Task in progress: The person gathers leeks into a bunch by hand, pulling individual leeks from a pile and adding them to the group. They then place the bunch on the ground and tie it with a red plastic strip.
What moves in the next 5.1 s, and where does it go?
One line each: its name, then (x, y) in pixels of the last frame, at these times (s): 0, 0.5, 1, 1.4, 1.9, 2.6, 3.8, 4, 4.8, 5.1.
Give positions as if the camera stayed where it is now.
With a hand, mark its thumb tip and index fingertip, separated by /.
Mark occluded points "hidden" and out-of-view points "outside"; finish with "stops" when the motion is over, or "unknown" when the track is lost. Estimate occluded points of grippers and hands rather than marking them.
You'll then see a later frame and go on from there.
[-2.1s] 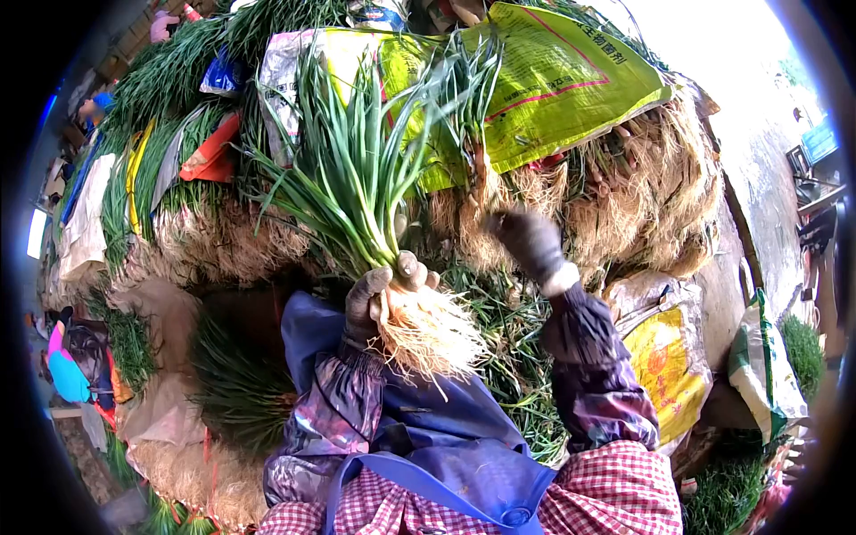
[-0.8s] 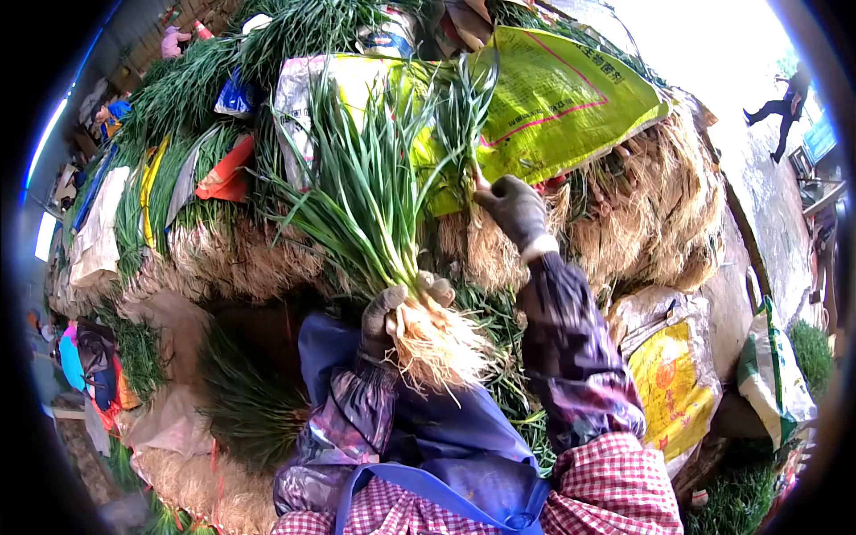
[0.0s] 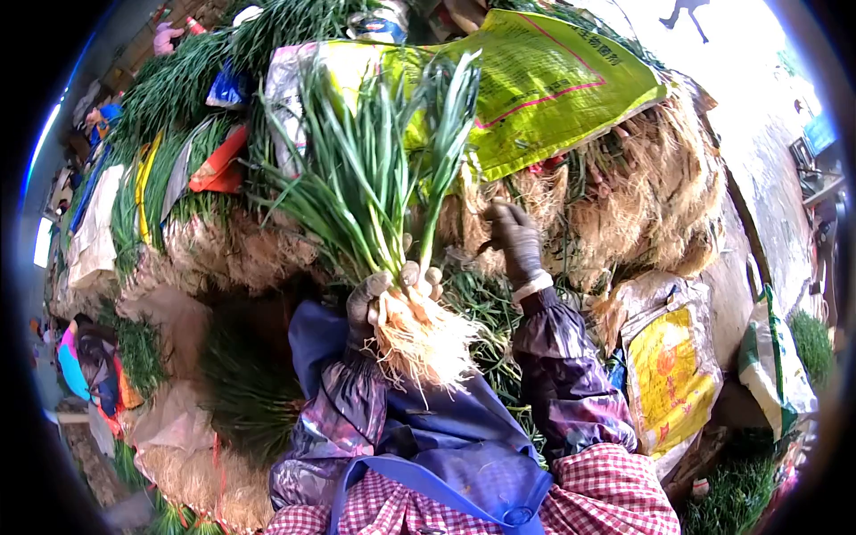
large bunch of leeks: (385, 247) (387, 245) (368, 240) (382, 245) (375, 252) (384, 251) (391, 243) (375, 247) (197, 223) (224, 236)
left hand: (385, 274)/(413, 241) (383, 274)/(413, 246) (369, 281)/(391, 253) (379, 273)/(409, 259) (364, 278)/(403, 262) (377, 276)/(412, 264) (393, 274)/(420, 263) (371, 277)/(406, 262) (188, 302)/(183, 316) (195, 332)/(217, 316)
right hand: (486, 205)/(475, 211) (501, 268)/(497, 272) (479, 140)/(482, 141) (446, 277)/(449, 275) (464, 238)/(456, 247) (456, 226)/(454, 231) (454, 212)/(463, 218) (495, 245)/(493, 251) (441, 302)/(428, 286) (389, 231)/(400, 171)

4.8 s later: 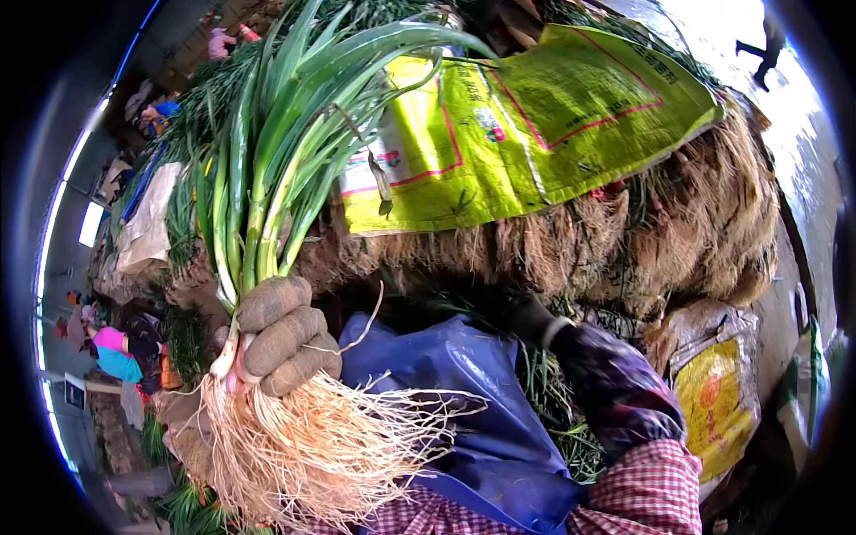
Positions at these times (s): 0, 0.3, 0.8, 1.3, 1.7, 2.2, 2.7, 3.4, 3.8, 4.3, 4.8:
large bunch of leeks: (265, 247) (296, 255) (286, 301) (308, 354) (281, 375) (276, 339) (338, 318) (222, 399) (251, 424) (259, 423) (267, 389)
left hand: (254, 323)/(247, 332) (259, 349)/(281, 333) (261, 400)/(278, 368) (302, 391)/(336, 386) (313, 390)/(361, 356) (337, 352)/(370, 343) (311, 365)/(338, 372) (243, 405)/(249, 390) (336, 409)/(343, 404) (344, 408)/(352, 412) (343, 411)/(343, 415)
right hand: (498, 322)/(486, 305) (452, 255)/(465, 195) (530, 298)/(529, 291) (489, 204)/(486, 196) (486, 200)/(486, 214) (318, 417)/(330, 366) (324, 397)/(328, 366) (292, 396)/(267, 372) (346, 348)/(330, 330) (351, 344)/(344, 325) (463, 269)/(455, 243)

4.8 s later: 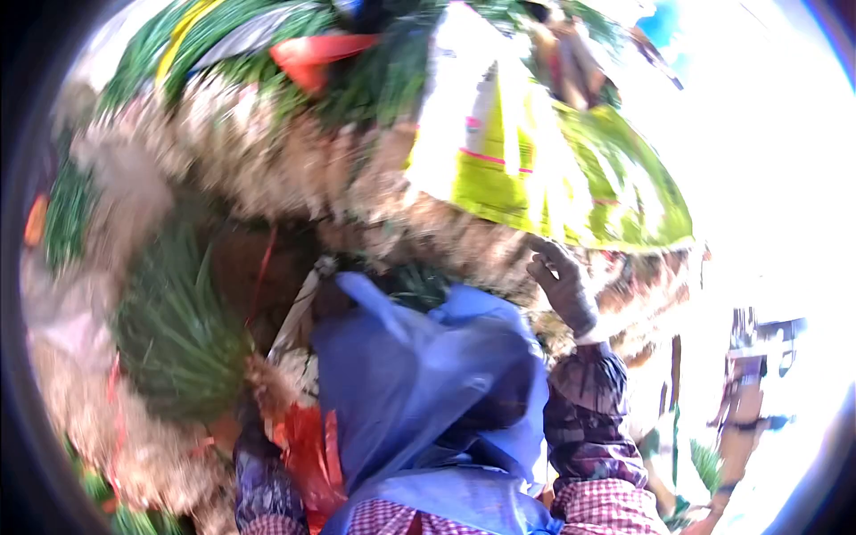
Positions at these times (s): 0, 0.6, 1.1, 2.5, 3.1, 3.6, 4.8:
yellow-green woven sack: (542, 167) (547, 162) (674, 283) (639, 453) stops
red plastic sack: (318, 58) (318, 58) (318, 58) (318, 58) (422, 82) (435, 79) (616, 52)
heap of untrimmed leeks: hidden hidden (426, 105) (426, 105) (426, 105) (419, 100) (587, 136)
left hand: (243, 373)/(239, 377) (349, 206)/(331, 183) (612, 247)/(607, 244) (408, 165)/(392, 154) (317, 88)/(288, 92) (320, 71)/(290, 84) (523, 14)/(512, 8)
right hand: (532, 268)/(537, 243) (657, 213)/(651, 216) (723, 363)/(736, 357) (573, 347)/(565, 336) (519, 157)/(519, 156) (556, 142)/(570, 153) (726, 94)/(717, 91)

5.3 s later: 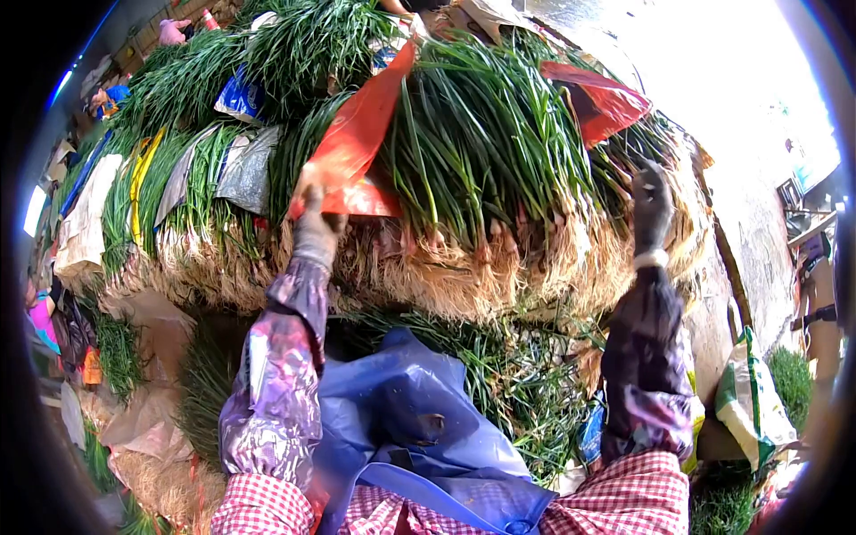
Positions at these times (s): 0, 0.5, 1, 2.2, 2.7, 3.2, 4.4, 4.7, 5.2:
red plastic sack: (415, 134) (353, 169) stops
small bunch of leeks: hidden (444, 251) (411, 358) (375, 346) (381, 382) (352, 390) (348, 326) (354, 344) (335, 349)
left hand: (315, 185)/(322, 190) (385, 305)/(391, 298) (396, 393)/(406, 425) (420, 383)/(441, 367) (398, 396)/(420, 411) (368, 407)/(391, 426) (386, 334)/(401, 344) (379, 364)/(396, 377) (358, 343)/(379, 348)
right hand: (634, 175)/(645, 163) (447, 316)/(459, 305) (456, 350)/(447, 346) (469, 215)/(483, 207) (440, 349)/(437, 349) (431, 318)/(430, 320) (388, 290)/(396, 281) (413, 328)/(416, 322) (411, 272)/(418, 274)

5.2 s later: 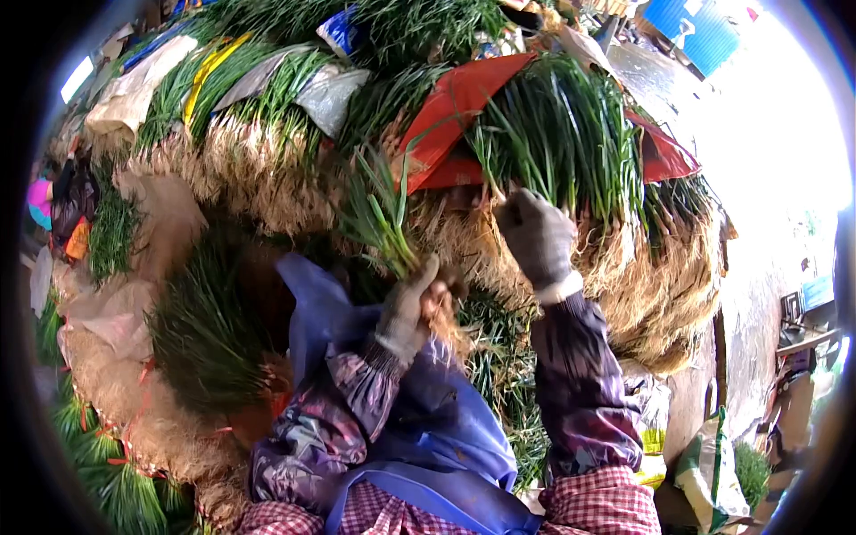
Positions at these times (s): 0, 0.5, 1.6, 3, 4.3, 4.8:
small bunch of leeks: (405, 257) (420, 264) (422, 276) (420, 263) (440, 279) (421, 266)
left hand: (435, 256)/(450, 270) (454, 290)/(457, 299) (442, 297)/(452, 285) (457, 308)/(455, 295) (472, 313)/(466, 313) (445, 299)/(445, 282)
right hand: (502, 211)/(510, 214) (472, 252)/(477, 256) (519, 285)/(519, 285) (472, 346)/(466, 328) (479, 240)/(488, 240) (498, 325)/(500, 327)

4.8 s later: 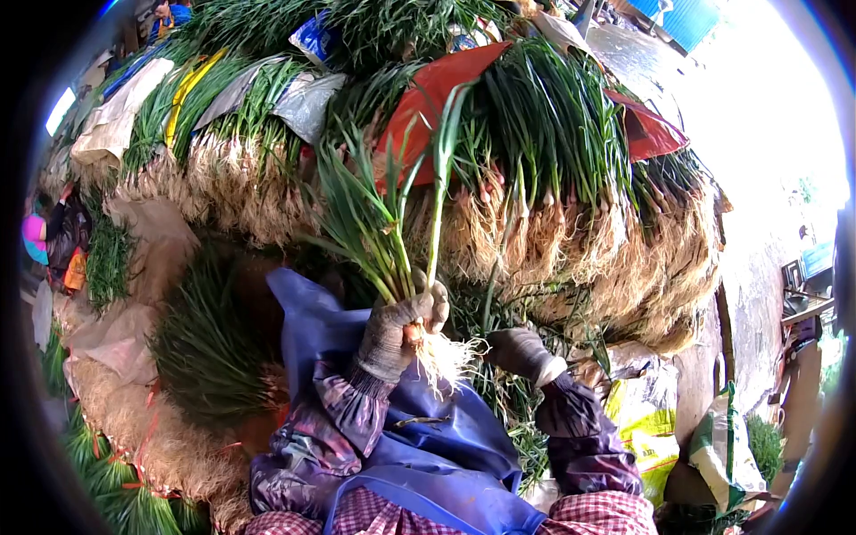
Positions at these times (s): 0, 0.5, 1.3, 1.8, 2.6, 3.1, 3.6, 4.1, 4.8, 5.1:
small bunch of leeks: (401, 267) (421, 257) (405, 261) (442, 272) (420, 257) (433, 282) (428, 282) (416, 257) (421, 275) (399, 262)
left hand: (427, 299)/(428, 282) (444, 288)/(450, 276) (422, 313)/(430, 278) (465, 313)/(470, 299) (450, 289)/(457, 283) (441, 317)/(444, 319) (450, 312)/(440, 316) (433, 287)/(456, 259) (440, 301)/(436, 305) (410, 291)/(432, 274)
right hand: (491, 320)/(493, 321) (518, 196)/(535, 195) (524, 215)/(530, 214) (484, 243)/(480, 247) (505, 201)/(518, 200) (477, 240)/(460, 246) (486, 254)/(491, 255) (546, 189)/(560, 192) (464, 259)/(466, 258) (485, 266)/(495, 263)

